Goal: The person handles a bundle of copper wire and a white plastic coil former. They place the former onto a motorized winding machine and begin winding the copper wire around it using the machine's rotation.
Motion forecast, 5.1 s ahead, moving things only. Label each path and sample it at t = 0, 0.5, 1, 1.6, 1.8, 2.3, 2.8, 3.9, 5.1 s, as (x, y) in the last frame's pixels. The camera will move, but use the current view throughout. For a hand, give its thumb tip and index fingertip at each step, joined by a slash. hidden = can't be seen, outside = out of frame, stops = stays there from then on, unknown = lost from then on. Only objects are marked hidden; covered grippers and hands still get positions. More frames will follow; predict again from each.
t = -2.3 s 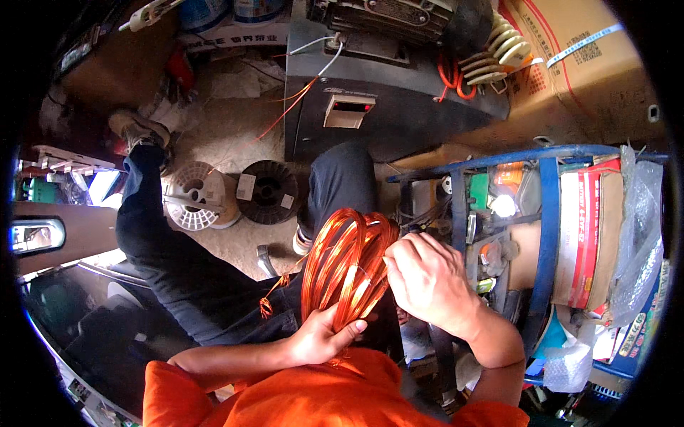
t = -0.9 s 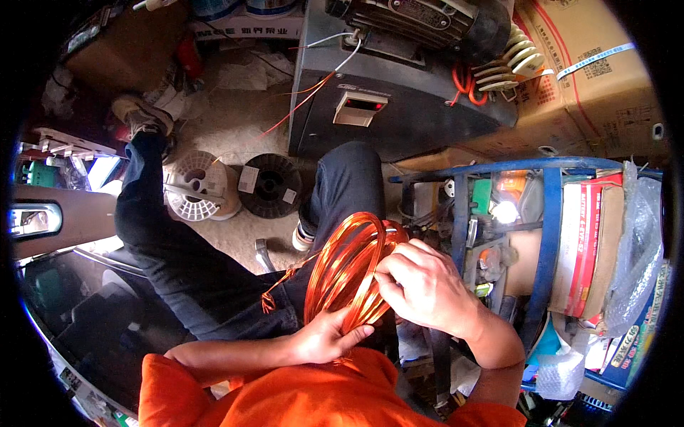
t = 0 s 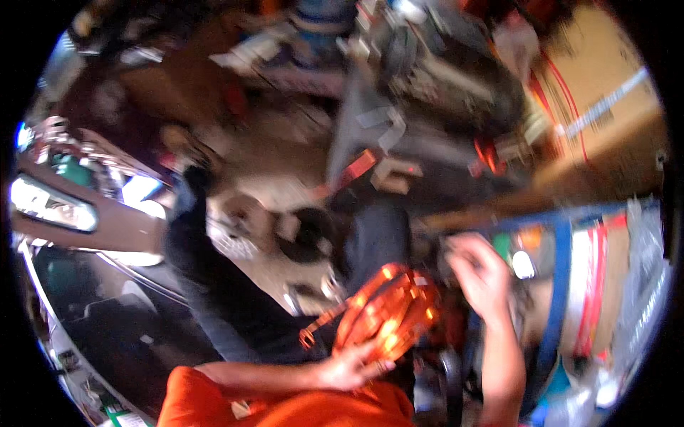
bundle of copper wire coils: (385, 315) (389, 293) (410, 288) (385, 285) (389, 302) (214, 114) outside outside hidden
left hand: (391, 366)/(395, 349) (394, 336)/(400, 284) (368, 310)/(345, 271) (400, 312)/(412, 303) (397, 306)/(405, 297) (214, 124)/(226, 129) outside outside (216, 3)/(217, 2)
right hand: (453, 257)/(455, 246) (435, 288)/(399, 264) (416, 277)/(402, 271) (377, 321)/(368, 318) (357, 319)/(356, 317) (162, 248)/(205, 51) outside outside outside

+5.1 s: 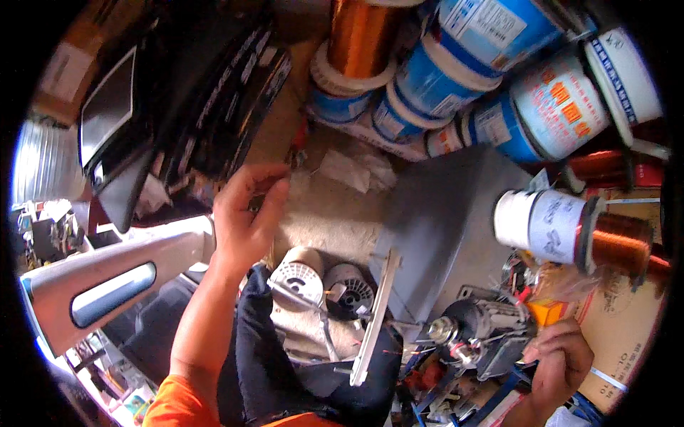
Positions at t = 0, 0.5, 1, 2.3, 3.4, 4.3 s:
cream ribbed coil former block: (534, 340) (534, 340) (534, 340) (534, 340) (528, 337) (390, 405)
white slotted former crossbar: (294, 296) (294, 296) (294, 296) (294, 296) (294, 288) (398, 421)
left hand: (281, 186)/(280, 170) (258, 260)/(256, 250) (288, 318)/(288, 312) (335, 336)/(338, 330) (297, 278)/(297, 277) (378, 412)/(393, 395)
right hand: (545, 347)/(544, 348) (486, 415)/(485, 414) (401, 403)/(402, 401) (403, 403)/(406, 395) (515, 331)/(551, 333) (423, 409)/(405, 379)

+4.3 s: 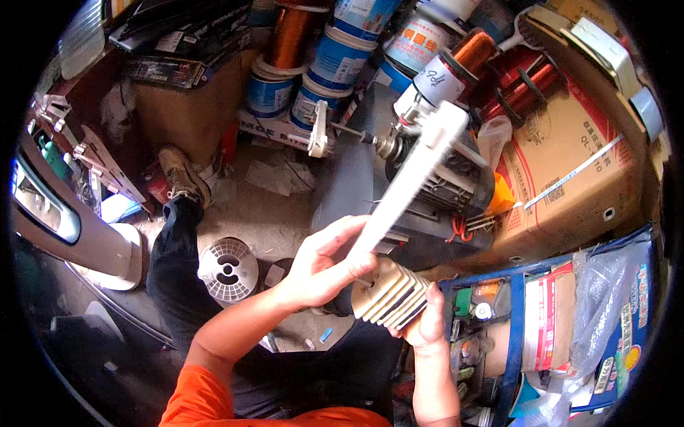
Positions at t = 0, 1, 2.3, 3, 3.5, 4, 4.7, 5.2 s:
cream ribbed coil former block: (389, 294) (391, 290) (381, 302) (354, 300) (227, 181) (255, 176) (270, 174) (311, 184)
cream ribbed coil former block: (480, 223) (480, 223) (480, 243) (448, 158) (251, 14) (288, 77) (320, 73) (340, 79)
white slotted former crossbar: (404, 187) (411, 219) (417, 236) (359, 192) (203, 83) (255, 115) (281, 97) (310, 104)
white winder arm with pins: (318, 128) (318, 128) (318, 128) (318, 128) (321, 129) (316, 129) (326, 129) (353, 153)
left hand: (375, 264)/(379, 225) (380, 329)/(383, 243) (373, 326)/(384, 238) (331, 318)/(350, 214) (195, 166)/(207, 113) (239, 152)/(250, 135) (270, 153)/(267, 123) (317, 171)/(297, 126)
right hand: (439, 282)/(388, 275) (422, 270)/(384, 287) (472, 284)/(507, 223) (493, 199)/(491, 132) (326, 131)/(335, 124) (300, 173)/(311, 145) (307, 179)/(315, 147) (352, 110)/(364, 72)

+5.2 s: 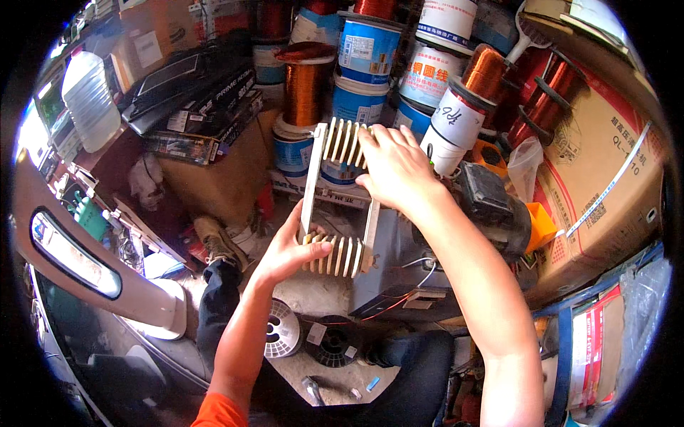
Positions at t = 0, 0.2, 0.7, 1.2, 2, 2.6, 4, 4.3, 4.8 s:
white winder arm with pins: (372, 219) (374, 218) (370, 204) (375, 203) stops
right hand: (365, 172)/(370, 130) (363, 164)/(366, 120) (369, 149)/(366, 136) (369, 149)/(376, 132) unknown

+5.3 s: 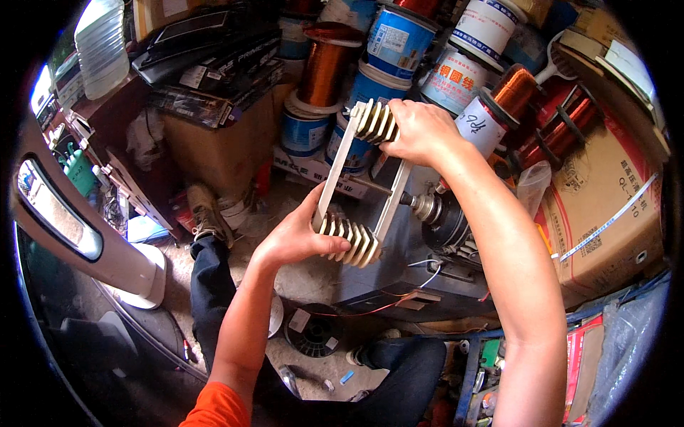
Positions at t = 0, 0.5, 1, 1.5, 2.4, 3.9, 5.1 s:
cream ribbed coil former block: (348, 240) (350, 240) (344, 239) (345, 240) (345, 244) (334, 233) (317, 229)
white slotted former crossbar: (338, 167) (340, 167) (336, 164) (337, 165) (337, 167) (329, 160) (319, 155)
white winder arm with pins: (394, 195) (396, 196) (393, 194) (395, 196) (387, 208) (384, 190) (368, 184)
left hand: (348, 246)/(331, 183) (348, 247)/(332, 186) (348, 244)/(329, 185) (345, 239)/(328, 188) (342, 228)/(331, 189) (337, 160)/(335, 171) (328, 159)/(329, 160)
right hand: (392, 140)/(401, 116) (390, 143)/(399, 114) (379, 143)/(395, 105) (378, 141)/(395, 105) (349, 163)/(373, 156) (416, 199)/(427, 208) (511, 280)/(510, 282)

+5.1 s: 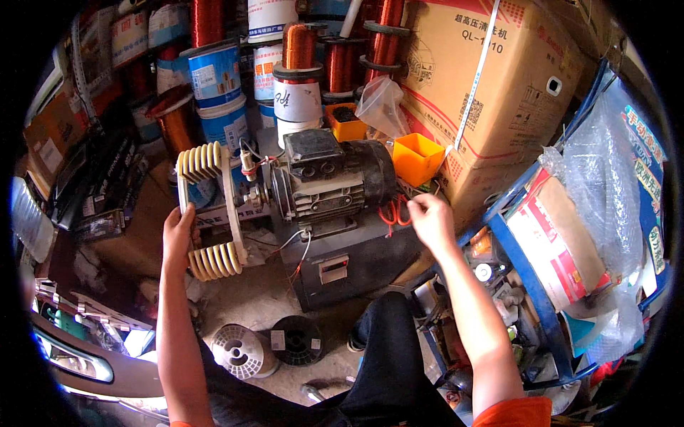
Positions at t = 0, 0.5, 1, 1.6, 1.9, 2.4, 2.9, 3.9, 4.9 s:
cream ribbed coil former block: (215, 260) (227, 259) (230, 261) (234, 258) (234, 257) (244, 255) (247, 253) (211, 257) (200, 213)
cream ribbed coil former block: (201, 161) (210, 158) (205, 162) (205, 164) (206, 168) (212, 163) (212, 161) (203, 175) hidden
white slotted former crossbar: (184, 208) (195, 209) (196, 217) (201, 211) (203, 213) (209, 207) (211, 207) (184, 219) (166, 222)
white winder arm with pins: (231, 205) (243, 202) (239, 203) (233, 188) (234, 188) (235, 176) (234, 188) (233, 212) (236, 206)
small metal wrench: hidden hidden (408, 166) (197, 222) (193, 225) (187, 223) (187, 219) (464, 197) hidden
left hand: (189, 207)/(194, 206) (197, 209)/(198, 205) (195, 216)/(203, 204) (215, 229)/(209, 201) (215, 228)/(214, 202) (219, 222)/(219, 202) (221, 225)/(218, 204) (175, 250)/(179, 229) (145, 220)/(172, 209)
right hand: (408, 202)/(412, 203) (417, 191)/(419, 188) (417, 179)/(413, 177) (214, 235)/(207, 223) (212, 245)/(201, 230) (198, 233)/(195, 227) (193, 225)/(195, 219) (480, 211)/(480, 207) (315, 247)/(320, 259)

